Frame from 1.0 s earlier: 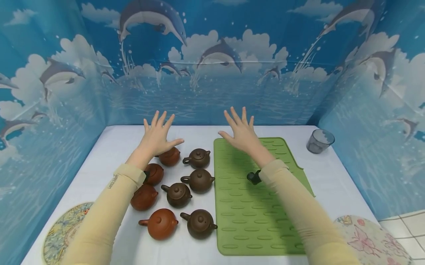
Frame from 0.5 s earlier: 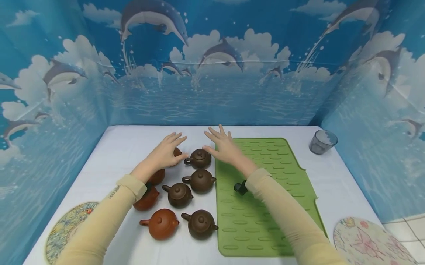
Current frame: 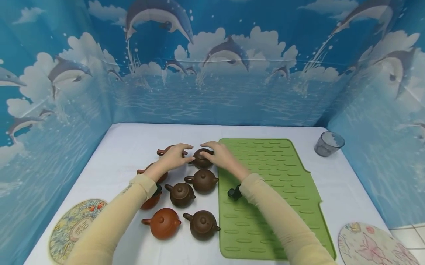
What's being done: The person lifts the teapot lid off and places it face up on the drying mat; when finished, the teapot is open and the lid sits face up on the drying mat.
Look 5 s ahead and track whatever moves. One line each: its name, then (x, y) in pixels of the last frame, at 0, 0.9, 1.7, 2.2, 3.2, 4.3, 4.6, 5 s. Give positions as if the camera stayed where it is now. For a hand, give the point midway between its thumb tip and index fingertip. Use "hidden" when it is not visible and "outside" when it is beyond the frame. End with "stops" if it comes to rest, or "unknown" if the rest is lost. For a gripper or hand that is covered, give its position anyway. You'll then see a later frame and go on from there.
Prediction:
small dark brown teapot lid: (202, 155) (202, 154) (226, 146) (239, 149) (242, 154) stops
left hand: (200, 152) (201, 156) (201, 157) (201, 157) (201, 156) (200, 176) stops
right hand: (206, 149) (208, 153) (235, 144) (249, 145) (254, 149) (220, 164) (208, 174) (208, 176)

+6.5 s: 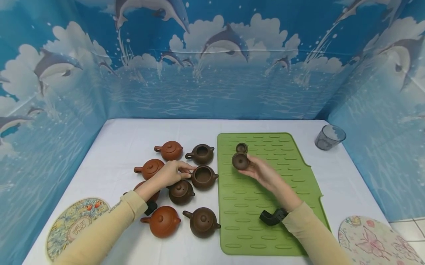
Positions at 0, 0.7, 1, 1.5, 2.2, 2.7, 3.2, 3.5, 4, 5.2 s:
dark brown teapot lid: (203, 219) (203, 219) (203, 219) (203, 219) (203, 219) (202, 218) (202, 217) (210, 207) (241, 188) (248, 192)
left hand: (199, 173) (199, 173) (199, 172) (198, 170) (199, 211) (202, 214) stops
right hand: (249, 156) (255, 161) (257, 161) (258, 159) (219, 199) (206, 220) (208, 218) (219, 202) (249, 185) (257, 184)

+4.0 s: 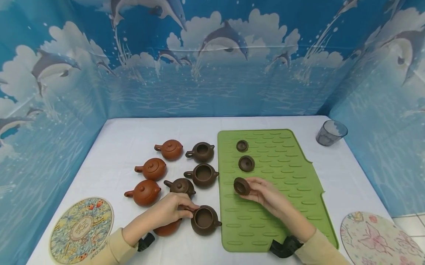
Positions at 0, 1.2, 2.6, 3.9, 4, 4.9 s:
dark brown teapot lid: (181, 185) (181, 185) (181, 185) (179, 185) (181, 181) (250, 142)
left hand: (203, 213) (203, 213) (178, 182) stops
right hand: (249, 183) (258, 181) (190, 180) (186, 181) (189, 177) (261, 136)

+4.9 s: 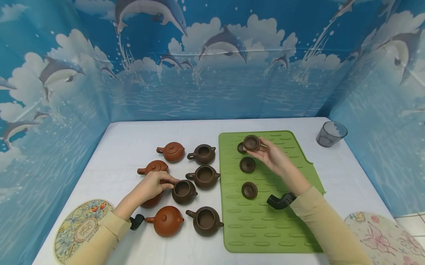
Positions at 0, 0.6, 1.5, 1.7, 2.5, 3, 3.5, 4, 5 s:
dark brown teapot lid: (251, 143) (262, 145) stops
red clay teapot lid: (165, 218) (165, 218) (165, 218) (165, 218) (165, 218) (165, 218) (163, 219) (167, 215) (263, 161)
right hand: (261, 138) (272, 139) (273, 140) (269, 142) (184, 203) (166, 221) (169, 219) (175, 210) (274, 157)

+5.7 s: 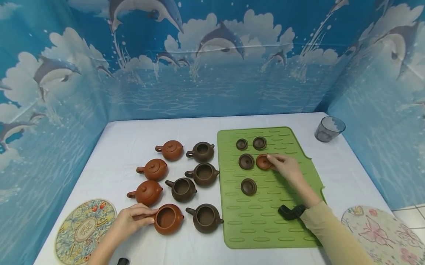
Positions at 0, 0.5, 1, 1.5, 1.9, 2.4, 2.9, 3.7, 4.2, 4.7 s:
red clay teapot lid: (146, 188) (146, 188) (146, 188) (146, 188) (146, 188) (144, 189) (143, 189) (195, 170) (256, 166) (273, 179)
left hand: (164, 217) (163, 217) (158, 209) (145, 187) stops
right hand: (274, 156) (274, 156) (266, 151) (199, 165) (160, 182) (147, 187) (147, 186) (206, 165) (263, 160) (281, 173)

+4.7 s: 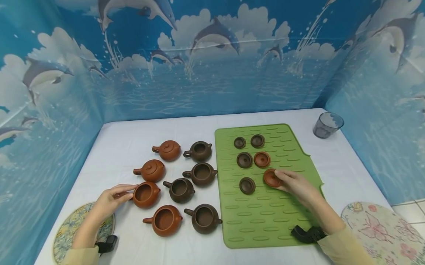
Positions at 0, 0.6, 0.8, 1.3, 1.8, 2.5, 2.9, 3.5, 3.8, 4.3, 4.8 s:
small red clay teapot lid: (151, 167) (151, 167) (151, 167) (151, 167) (151, 167) (151, 167) (150, 167) (150, 167) (155, 161) (198, 158) (239, 156)
left hand: (143, 190) (143, 190) (143, 190) (142, 184) (145, 164) (150, 167) stops
right hand: (280, 171) (279, 176) (279, 176) (270, 164) (204, 154) (157, 161) (154, 166) (154, 164) (162, 159) (207, 155) (247, 150)

